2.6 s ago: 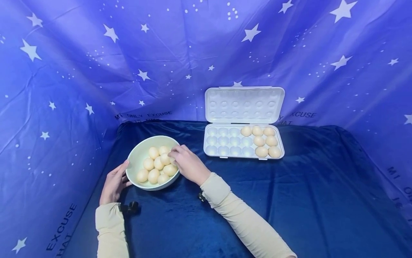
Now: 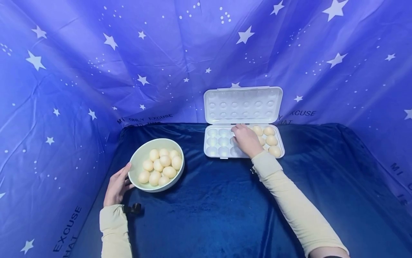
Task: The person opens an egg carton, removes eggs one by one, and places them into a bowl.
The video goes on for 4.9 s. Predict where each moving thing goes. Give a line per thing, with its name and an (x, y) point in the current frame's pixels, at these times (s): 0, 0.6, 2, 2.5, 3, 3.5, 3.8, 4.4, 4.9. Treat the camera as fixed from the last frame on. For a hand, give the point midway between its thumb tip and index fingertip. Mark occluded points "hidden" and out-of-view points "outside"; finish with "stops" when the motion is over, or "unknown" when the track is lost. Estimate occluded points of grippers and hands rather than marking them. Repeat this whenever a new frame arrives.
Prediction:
beige egg: hidden (244, 133) (245, 131) (244, 130) (230, 131) (214, 137) (199, 144) (182, 155) (172, 161)
right hand: (239, 134) (248, 136) (248, 131) (247, 130) (234, 131) (217, 138) (203, 146) (184, 158) (175, 162)

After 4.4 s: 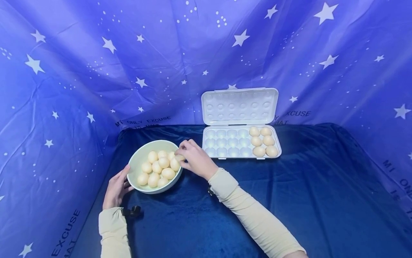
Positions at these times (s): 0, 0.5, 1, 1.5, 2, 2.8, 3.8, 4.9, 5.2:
beige egg: (180, 156) (170, 162) (166, 163) stops
right hand: (182, 158) (173, 162) (169, 164) (168, 165) (171, 166) (200, 153) (239, 142) (258, 139) (258, 138)

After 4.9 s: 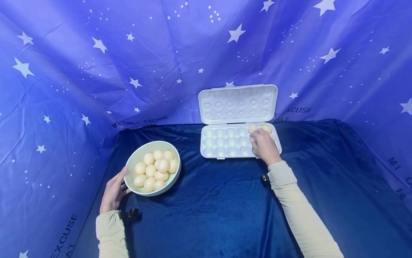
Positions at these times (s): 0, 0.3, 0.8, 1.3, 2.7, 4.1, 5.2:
beige egg: (254, 139) (254, 138) (254, 136) (245, 133) (196, 145) (170, 169) (171, 172)
right hand: (257, 138) (257, 137) (259, 135) (248, 132) (198, 145) (171, 170) (175, 169)

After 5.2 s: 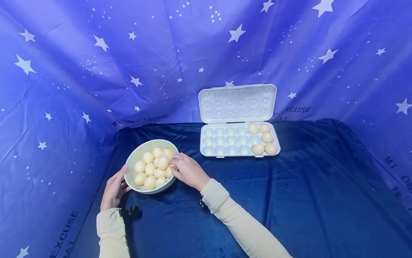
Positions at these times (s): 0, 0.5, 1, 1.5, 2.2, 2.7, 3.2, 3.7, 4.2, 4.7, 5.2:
beige egg: (257, 149) (257, 149) (257, 149) (257, 149) (256, 149) (256, 149) (252, 147) (220, 149) (188, 154) (171, 159) (170, 164)
right hand: (175, 167) (199, 157) (227, 151) (252, 144) (260, 148) (259, 146) (252, 143) (220, 147) (188, 153) (171, 159) (172, 164)

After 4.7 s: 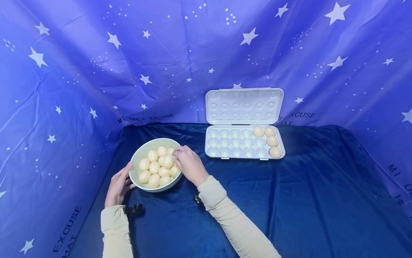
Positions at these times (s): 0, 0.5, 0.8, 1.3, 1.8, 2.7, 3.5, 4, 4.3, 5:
right hand: (177, 158) (178, 164) (177, 166) (187, 154) (215, 142) (251, 133) (264, 135) (263, 133) stops

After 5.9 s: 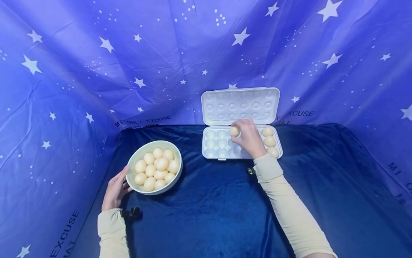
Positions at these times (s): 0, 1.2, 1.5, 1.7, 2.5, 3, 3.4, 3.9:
beige egg: (235, 131) (185, 148) (179, 150) (176, 152) (171, 155) stops
right hand: (238, 132) (187, 149) (182, 151) (178, 151) (173, 154) stops

